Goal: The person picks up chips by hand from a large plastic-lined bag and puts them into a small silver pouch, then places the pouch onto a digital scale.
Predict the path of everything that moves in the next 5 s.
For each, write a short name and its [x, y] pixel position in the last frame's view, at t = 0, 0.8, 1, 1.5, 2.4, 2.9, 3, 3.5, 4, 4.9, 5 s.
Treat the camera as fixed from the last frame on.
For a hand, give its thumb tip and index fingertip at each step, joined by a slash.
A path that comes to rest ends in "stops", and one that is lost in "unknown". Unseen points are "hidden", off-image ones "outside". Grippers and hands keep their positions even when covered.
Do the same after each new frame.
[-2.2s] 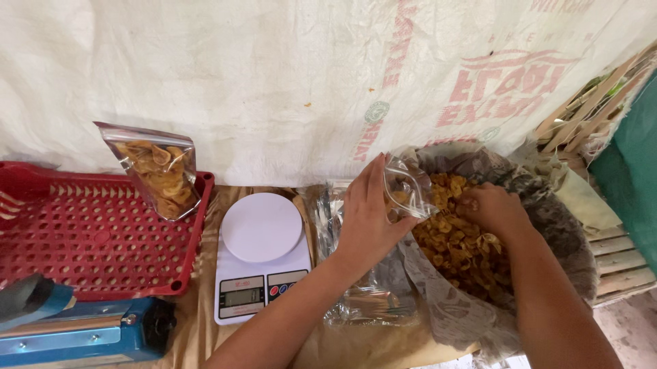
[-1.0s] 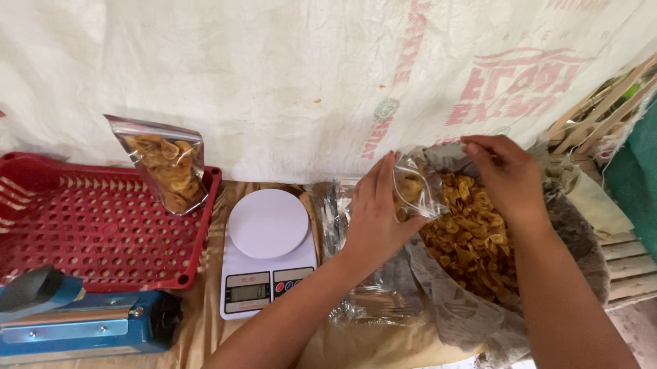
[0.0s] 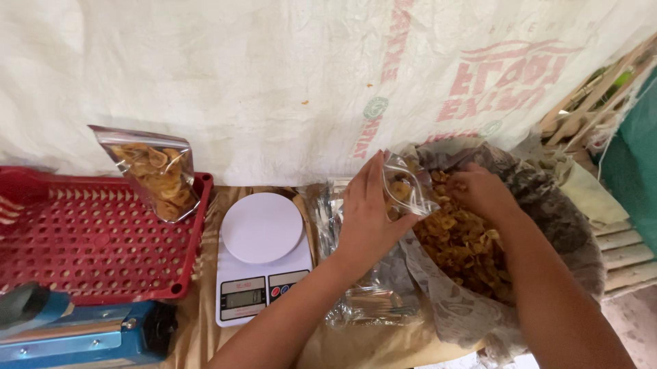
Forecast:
yellow banana chip: hidden hidden hidden hidden hidden hidden hidden hidden hidden [460, 145] [427, 163]
right hand: [447, 194]/[449, 187] [458, 167]/[452, 149] [458, 192]/[455, 182] [473, 178]/[470, 165] [443, 187]/[447, 188] [453, 180]/[451, 180] [456, 181]/[454, 182] [438, 206]/[437, 197] [458, 189]/[463, 185] [477, 146]/[481, 141] [443, 165]/[445, 158]

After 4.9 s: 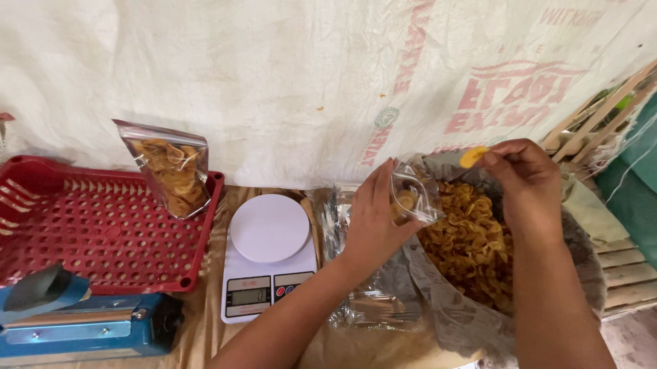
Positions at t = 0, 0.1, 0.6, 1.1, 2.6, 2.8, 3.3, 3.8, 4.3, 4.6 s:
yellow banana chip: [473, 157] [441, 172] hidden hidden hidden hidden hidden hidden hidden hidden
right hand: [491, 159]/[495, 154] [456, 175]/[459, 168] [442, 223]/[438, 202] [454, 169]/[449, 157] [465, 205]/[464, 207] [470, 202]/[472, 205] [469, 224]/[461, 227] [454, 218]/[442, 209] [452, 205]/[441, 183] [456, 204]/[448, 191]

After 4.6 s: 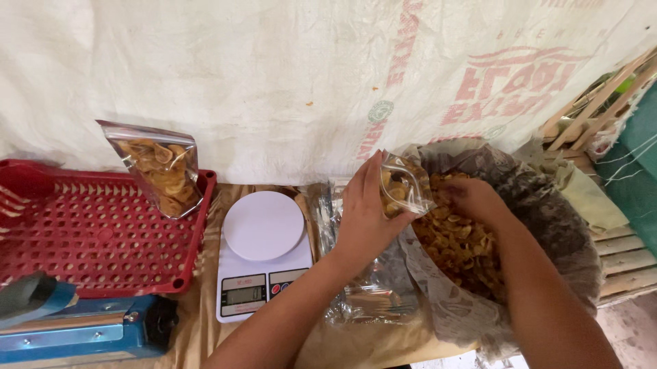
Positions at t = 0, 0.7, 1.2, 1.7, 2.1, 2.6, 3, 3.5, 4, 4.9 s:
right hand: [450, 196]/[443, 183] [480, 175]/[473, 163] [485, 172]/[476, 164] [479, 180]/[477, 161] [479, 193]/[465, 179] [453, 206]/[450, 200] [460, 197]/[449, 188] [440, 196]/[442, 191] [466, 166]/[465, 156] [478, 207]/[471, 203]

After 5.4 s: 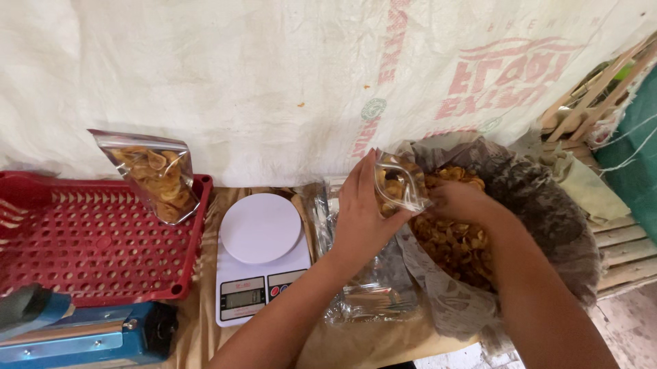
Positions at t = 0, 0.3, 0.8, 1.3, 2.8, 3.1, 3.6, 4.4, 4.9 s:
small silver zip pouch: [397, 184] [398, 184] [397, 181] [390, 178] [382, 171] stops
left hand: [412, 213]/[369, 152] [408, 213]/[371, 152] [411, 211]/[368, 149] [403, 205]/[356, 143] [397, 198]/[348, 136] [400, 197]/[350, 134] [397, 195]/[349, 133] [398, 197]/[351, 134] [404, 199]/[352, 136]
right hand: [430, 216]/[427, 206] [475, 197]/[470, 194] [456, 193]/[456, 185] [445, 192]/[441, 183] [440, 191]/[467, 173] [449, 200]/[448, 194] [442, 185]/[460, 180] [463, 190]/[456, 179] [432, 208]/[434, 203]

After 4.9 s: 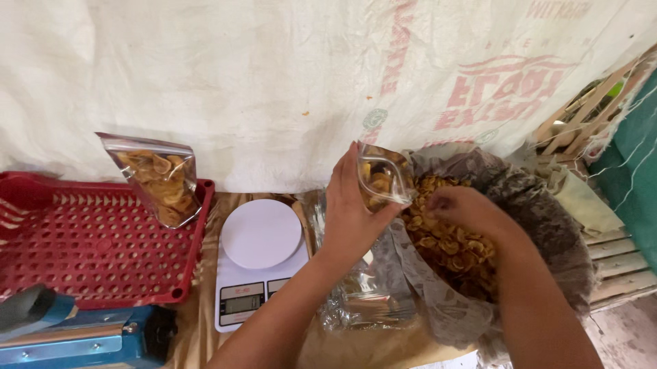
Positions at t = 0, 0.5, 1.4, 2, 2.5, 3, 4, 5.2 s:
small silver zip pouch: [384, 179] [396, 185] [383, 179] [382, 177] [384, 177] [385, 178] [398, 189] [385, 180]
left hand: [403, 206]/[353, 144] [407, 216]/[365, 153] [395, 204]/[351, 145] [395, 205]/[350, 144] [396, 204]/[351, 144] [397, 207]/[352, 146] [409, 220]/[370, 156] [401, 206]/[355, 146]
right hand: [430, 215]/[432, 210] [431, 168]/[420, 151] [448, 234]/[447, 214] [482, 212]/[455, 195] [473, 213]/[469, 210] [478, 215]/[473, 211] [397, 156]/[398, 146] [463, 222]/[456, 216]

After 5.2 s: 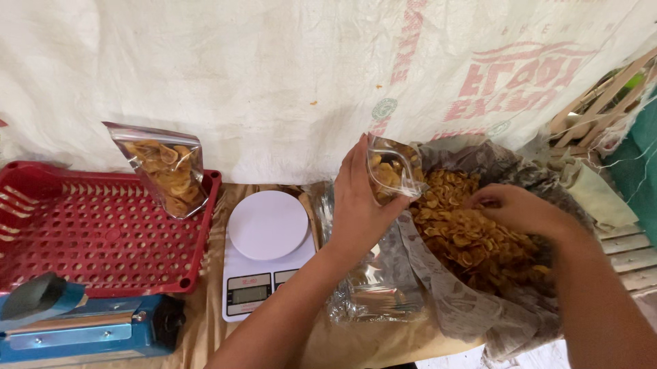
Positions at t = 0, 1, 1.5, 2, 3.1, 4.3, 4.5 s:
small silver zip pouch: [393, 170] [396, 171] [409, 180] [399, 175] stops
left hand: [409, 197]/[362, 135] [410, 200]/[366, 136] [420, 210]/[382, 147] [411, 203]/[369, 139] [414, 202]/[372, 139] [409, 200]/[366, 136] [410, 200]/[366, 137]
right hand: [472, 215]/[465, 209] [474, 218]/[476, 215] [425, 162]/[421, 152] [453, 204]/[455, 202] [443, 191]/[440, 183] [499, 211]/[485, 195] [479, 230]/[473, 217]

